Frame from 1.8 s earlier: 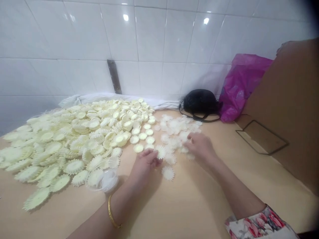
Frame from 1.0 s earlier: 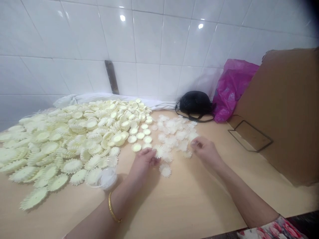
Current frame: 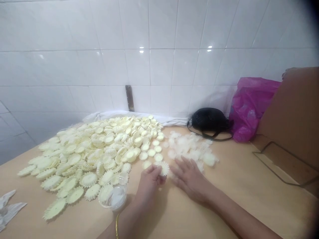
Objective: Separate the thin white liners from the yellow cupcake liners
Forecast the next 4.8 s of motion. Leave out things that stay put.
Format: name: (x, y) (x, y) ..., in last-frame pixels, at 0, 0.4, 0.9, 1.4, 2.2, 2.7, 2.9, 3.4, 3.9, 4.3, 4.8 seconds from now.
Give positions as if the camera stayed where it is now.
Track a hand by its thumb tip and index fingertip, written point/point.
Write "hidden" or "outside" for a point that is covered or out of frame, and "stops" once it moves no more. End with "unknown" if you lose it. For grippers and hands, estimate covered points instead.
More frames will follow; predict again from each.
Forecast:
yellow cupcake liner stack: (164, 169) (165, 169) (167, 172) (167, 172) (166, 176) (166, 177) (169, 172) (181, 160) (178, 177) hidden hidden
thin white liner: hidden hidden hidden hidden hidden hidden hidden (162, 170) (166, 173) (169, 174) (171, 175)
left hand: (163, 167)/(161, 173) (163, 168)/(162, 174) (166, 170)/(165, 177) (166, 169)/(165, 175) (169, 171)/(162, 179) (164, 165)/(166, 176) (166, 167)/(165, 173) (162, 164)/(162, 172) (163, 164)/(166, 174) (171, 172)/(169, 177) (170, 169)/(169, 172)
right hand: (174, 181)/(169, 167) (174, 154)/(173, 150) (198, 165)/(201, 156) (190, 148)/(196, 143) (168, 168)/(168, 169) (168, 177)/(171, 179) (171, 171)/(175, 172) (181, 159)/(187, 161) (171, 166)/(172, 169) (168, 169)/(174, 174) (169, 169)/(178, 176)

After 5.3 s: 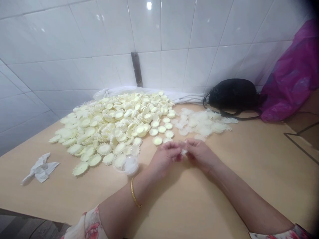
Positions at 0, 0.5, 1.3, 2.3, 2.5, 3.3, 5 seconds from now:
thin white liner: (184, 150) (185, 141) (187, 143) (193, 143) (186, 150) (186, 150) hidden
left hand: (183, 149)/(179, 148) (176, 145)/(172, 146) (171, 141)/(168, 143) (179, 147)/(175, 149) (178, 146)/(175, 148) (179, 147)/(175, 145) (180, 148)/(175, 150)

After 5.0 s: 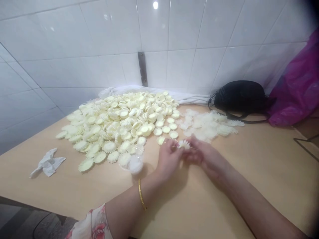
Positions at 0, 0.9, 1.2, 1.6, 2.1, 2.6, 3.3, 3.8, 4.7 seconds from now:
left hand: (185, 149)/(180, 150) (182, 146)/(181, 151) (185, 146)/(180, 154) (184, 141)/(175, 153) (190, 146)/(182, 155) (186, 149)/(181, 143) (184, 145)/(181, 146) (188, 148)/(185, 152) (188, 144)/(185, 153)
right hand: (190, 137)/(182, 142) (189, 139)/(185, 143) (184, 145)/(182, 152) (182, 152)/(183, 144) (189, 143)/(192, 145) (190, 141)/(190, 147) (186, 146)/(186, 150) (187, 143)/(186, 151) (186, 147)/(189, 151)

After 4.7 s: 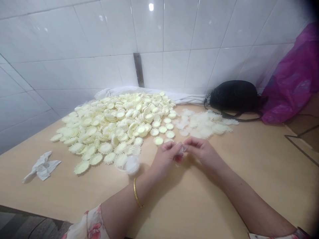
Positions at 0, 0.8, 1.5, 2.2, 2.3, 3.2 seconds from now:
yellow cupcake liner stack: (181, 150) (183, 148) (180, 148) (181, 152) (182, 153) (171, 142)
left hand: (183, 144)/(181, 152) (186, 148)/(183, 154) (182, 151)/(178, 137) (180, 146)/(177, 137) (181, 146)/(177, 138) (169, 148)/(171, 149)
right hand: (182, 146)/(185, 151) (188, 140)/(186, 144) (181, 145)/(184, 148) (181, 148)/(180, 150) (180, 150)/(179, 153) (193, 138)/(192, 142)

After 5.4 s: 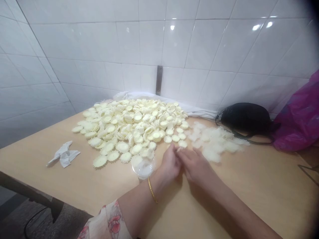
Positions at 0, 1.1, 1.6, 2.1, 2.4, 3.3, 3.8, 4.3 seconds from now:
yellow cupcake liner stack: (178, 150) hidden (187, 153) (184, 147) (189, 154) (193, 154) (195, 156) (197, 157)
right hand: (186, 161)/(176, 157) (167, 164)/(157, 160) (129, 180)/(139, 183) (188, 165)/(179, 155) (195, 170)/(184, 170) (196, 150)/(198, 155) (198, 150)/(194, 151) (199, 149)/(198, 157)

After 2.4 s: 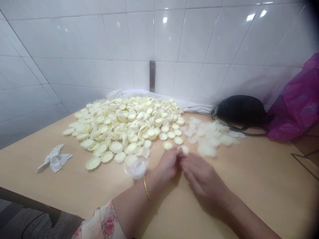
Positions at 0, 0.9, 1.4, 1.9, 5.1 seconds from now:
yellow cupcake liner stack: (184, 150) (188, 150) (190, 152) (192, 153) (185, 145)
left hand: (185, 150)/(182, 151) (191, 149)/(188, 155) (191, 151)/(191, 154) (193, 150)/(193, 154) (184, 147)/(187, 149)
right hand: (189, 166)/(179, 167) (190, 146)/(192, 151) (193, 146)/(189, 148) (194, 145)/(193, 153) (187, 161)/(177, 157)

